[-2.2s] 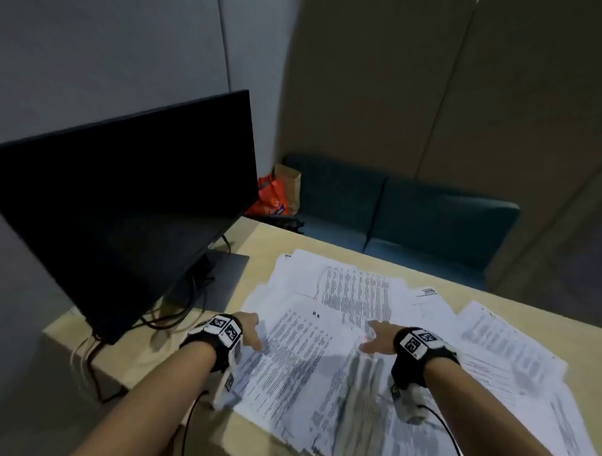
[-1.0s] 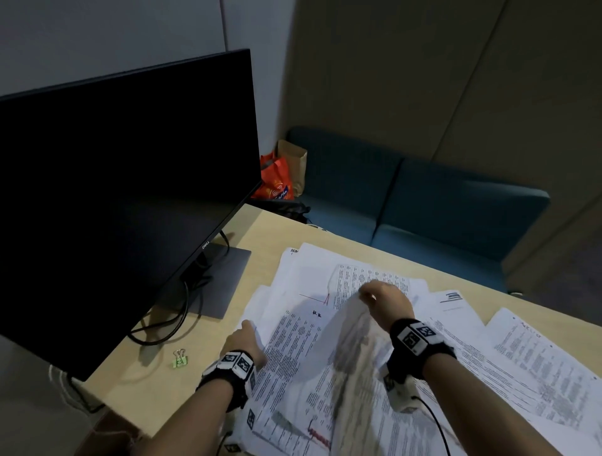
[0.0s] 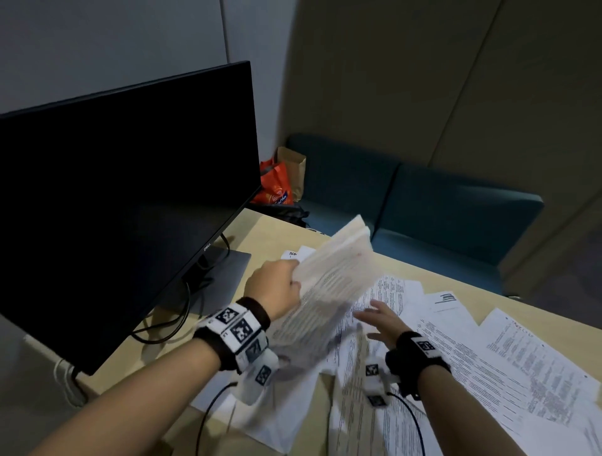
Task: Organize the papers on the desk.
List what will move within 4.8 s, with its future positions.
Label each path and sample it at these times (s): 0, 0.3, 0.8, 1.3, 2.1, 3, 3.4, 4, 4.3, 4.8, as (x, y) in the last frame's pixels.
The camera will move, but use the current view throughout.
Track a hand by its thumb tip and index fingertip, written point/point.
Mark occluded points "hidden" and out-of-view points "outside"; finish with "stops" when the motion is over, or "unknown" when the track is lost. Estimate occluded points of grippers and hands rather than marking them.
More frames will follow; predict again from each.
printed table sheets with red writing: (322, 293) (336, 258) (336, 280) (356, 345) (366, 375) (345, 393) (301, 424) (295, 428) (292, 431) (277, 428)
sheet with red letter A: (268, 400) (268, 400) (268, 400) (276, 370) (348, 314) (373, 314) (347, 357) (337, 365) (327, 370) (311, 372)
bunch of printed table sheets: (372, 404) (372, 404) (372, 404) (372, 404) (372, 404) (372, 404) (372, 404) (436, 443) outside outside
left hand: (295, 277)/(294, 282) (296, 269)/(298, 254) (249, 343)/(232, 323) (237, 364)/(229, 356) (287, 302)/(289, 291) (310, 329)/(312, 316) (266, 350)/(273, 338) (257, 352)/(264, 341) (253, 354)/(260, 341) (250, 355)/(255, 344)
right hand: (350, 312)/(366, 304) (358, 284)/(358, 271) (373, 288)/(371, 285) (401, 340)/(400, 349) (399, 314)/(402, 329) (384, 324)/(378, 310) (403, 395)/(428, 346) (393, 380)/(406, 352) (395, 346)/(399, 346) (404, 353)/(430, 355)

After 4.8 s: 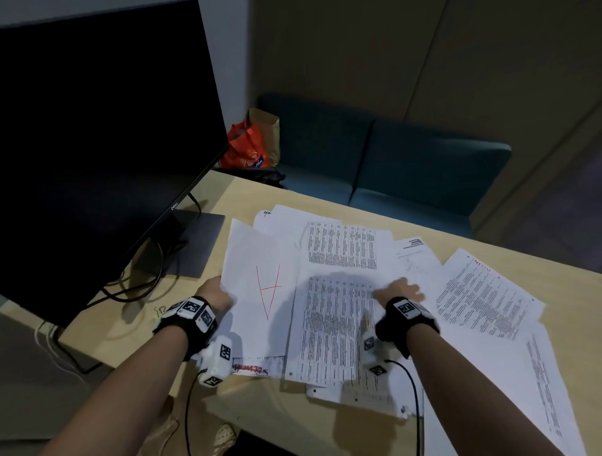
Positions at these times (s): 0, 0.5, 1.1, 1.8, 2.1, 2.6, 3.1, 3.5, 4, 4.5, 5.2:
printed table sheets with red writing: (258, 367) (263, 381) (262, 387) (278, 386) (280, 374) (279, 374) (278, 377) (277, 380) hidden hidden hidden
sheet with red letter A: (263, 291) (266, 303) (266, 309) (275, 309) (279, 304) (250, 297) (251, 296) (247, 307) hidden hidden hidden
bunch of printed table sheets: (337, 327) (343, 335) (338, 336) (391, 283) (400, 197) (310, 308) (307, 345) (308, 306) (281, 312) (284, 263) (273, 261)
left hand: (228, 306)/(233, 297) (236, 311)/(238, 300) (238, 318)/(239, 305) (236, 318)/(237, 309) (244, 312)/(243, 303) (237, 276)/(239, 302) (244, 315)/(242, 321) (242, 291)/(233, 304) (256, 305)/(233, 304) (244, 269)/(243, 253) (227, 275)/(223, 263)
right hand: (372, 292)/(396, 292) (382, 324)/(413, 309) (376, 317)/(396, 305) (432, 251)/(430, 243) (452, 200)/(458, 183) (358, 297)/(366, 297) (362, 313)/(364, 304) (364, 274)/(363, 273) (331, 299)/(328, 301) (330, 269)/(325, 264) (313, 268)/(314, 268)

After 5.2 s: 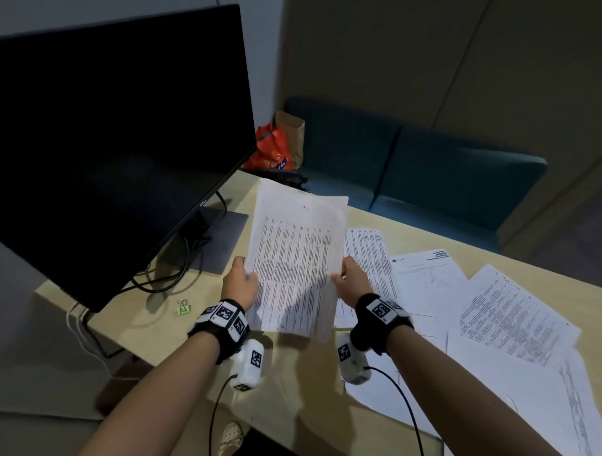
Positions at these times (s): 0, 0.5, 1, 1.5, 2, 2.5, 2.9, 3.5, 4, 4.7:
bunch of printed table sheets: (295, 263) (269, 319) (269, 319) (269, 319) (269, 319) hidden hidden hidden hidden hidden
densely printed table sheet: (367, 263) (367, 263) (350, 272) (368, 195) (275, 294) (272, 307) (272, 307) (272, 307) (272, 307) hidden
sheet with red letter F: (301, 230) (301, 230) (301, 230) (301, 230) (301, 230) (301, 230) (301, 233) (358, 179) (290, 280) (264, 282)
left hand: (250, 274)/(246, 262) (233, 313)/(206, 298) (286, 317)/(278, 285) (285, 302)/(272, 290) (236, 296)/(228, 272) (266, 340)/(264, 297) (262, 336)/(264, 295) (273, 321)/(265, 289) (232, 302)/(221, 294) (244, 304)/(226, 281)
right hand: (335, 273)/(337, 273) (321, 310)/(323, 300) (394, 294)/(416, 286) (395, 225)/(394, 228) (310, 315)/(314, 315) (337, 289)/(352, 282) (334, 284)/(329, 288) (415, 221)/(411, 223) (347, 306)/(346, 310) (304, 308)/(312, 300)

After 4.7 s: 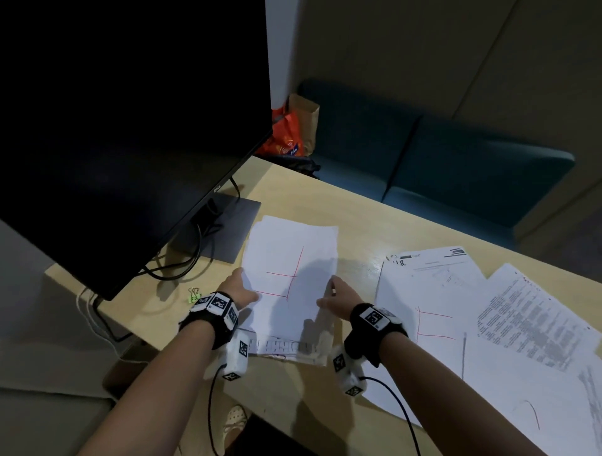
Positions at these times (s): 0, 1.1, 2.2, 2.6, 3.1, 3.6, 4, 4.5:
sheet with red letter F: (290, 280) (280, 257) stops
sheet with red letter E: (423, 329) (469, 329) (432, 323) (399, 311) hidden hidden hidden hidden
sheet with red letter C: (522, 400) (522, 400) (488, 351) (405, 336) (365, 315) (353, 308) (347, 309) (347, 370)
printed sheet with red heading: (531, 320) (531, 320) (531, 320) (531, 320) (504, 291) (497, 292) (547, 213) (394, 297)
left hand: (257, 295)/(238, 270) (382, 321)/(375, 319) (321, 296)/(326, 297) (336, 277)/(331, 298) (320, 296)/(314, 295) (305, 289)/(303, 287) (304, 295)/(297, 293) (311, 271)/(296, 280)
right hand: (318, 302)/(326, 294) (419, 326)/(447, 321) (498, 296)/(498, 302) (424, 300)/(425, 294) (460, 324)/(511, 325) (475, 329)/(489, 329) (505, 252)/(503, 247) (383, 326)/(390, 324)

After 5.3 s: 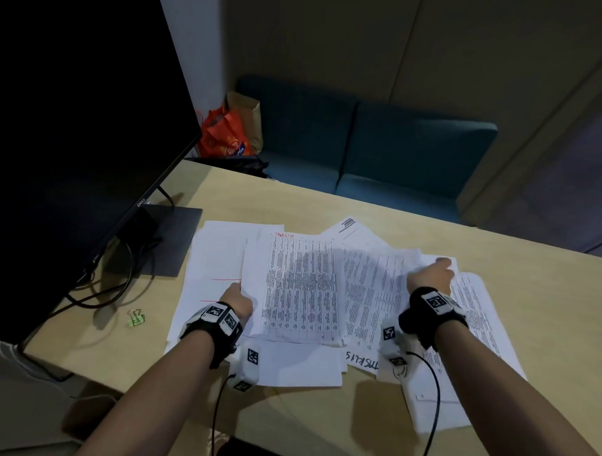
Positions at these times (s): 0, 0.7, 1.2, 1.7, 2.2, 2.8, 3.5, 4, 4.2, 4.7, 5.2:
sheet with red letter C: (296, 365) (295, 367) (297, 367) (297, 367) (298, 380) hidden hidden hidden hidden hidden hidden
printed sheet with red heading: (301, 289) (299, 295) (302, 299) (282, 319) hidden hidden hidden hidden hidden hidden hidden
sheet labelled TASKLIST: (378, 301) (383, 299) (401, 280) (330, 243) (302, 293) (247, 206) (223, 226) (168, 283) stops
form labelled H.R.: (353, 235) (353, 235) (353, 235) (353, 235) (353, 235) (353, 235) (353, 235) (353, 235) (353, 235) (345, 280) (339, 265)
printed sheet with red IT label: (480, 324) (480, 324) (480, 324) (480, 324) (480, 324) (480, 324) (480, 324) (480, 324) (480, 324) (480, 324) (402, 283)
left hand: (245, 307)/(247, 299) (245, 310)/(245, 298) (247, 310)/(248, 297) (236, 271)/(256, 287) (272, 305)/(276, 286) (212, 240)/(211, 222) (183, 254)/(186, 251) (196, 295)/(171, 275) (241, 292)/(222, 266) (319, 295)/(312, 295) (307, 276)/(308, 261)
right hand: (418, 280)/(438, 267) (415, 290)/(415, 292) (429, 262)/(443, 251) (374, 241)/(367, 248) (341, 290)/(358, 287) (302, 227)/(302, 212) (286, 239)/(283, 232) (288, 282)/(298, 266) (334, 285)/(351, 263) (364, 304)/(395, 275) (393, 297)/(423, 283)

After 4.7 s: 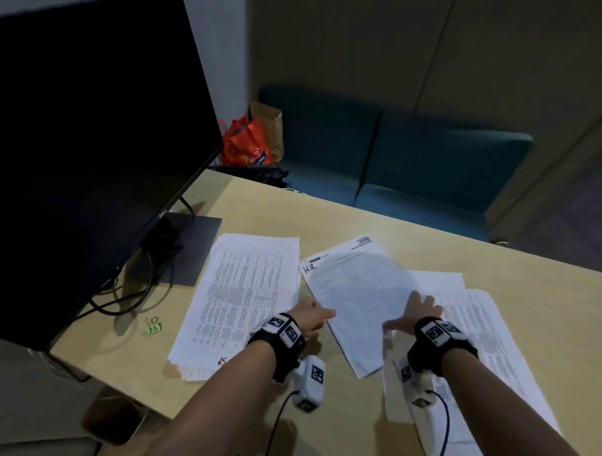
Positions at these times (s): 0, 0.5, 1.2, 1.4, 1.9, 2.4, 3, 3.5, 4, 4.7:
form labelled H.R.: (362, 301) (358, 286) (279, 299) (271, 308) (217, 306) (255, 261) (261, 261) (234, 275) hidden hidden
printed sheet with red IT label: (489, 348) (423, 319) (383, 288) (373, 210) (280, 312) (270, 317) (270, 321) (251, 334) hidden hidden
printed sheets with black cross mark: (423, 414) (423, 414) (423, 414) (423, 414) (423, 414) (423, 414) (364, 348) (298, 315) (256, 354) (247, 338)
left hand: (335, 314)/(328, 313) (323, 294)/(324, 278) (240, 308)/(242, 296) (238, 320)/(242, 315) (222, 292)/(246, 314) (240, 328)/(238, 318) (229, 331)/(232, 320) (218, 350)/(227, 335) (224, 353)/(222, 346) (240, 299)/(238, 309)
right hand: (382, 325)/(416, 295) (413, 320)/(446, 306) (423, 270)/(425, 260) (430, 214)/(423, 214) (346, 273)/(346, 266) (371, 315)/(404, 294) (428, 298)/(426, 293) (373, 263)/(375, 259) (318, 274)/(323, 273) (308, 307)/(325, 291)

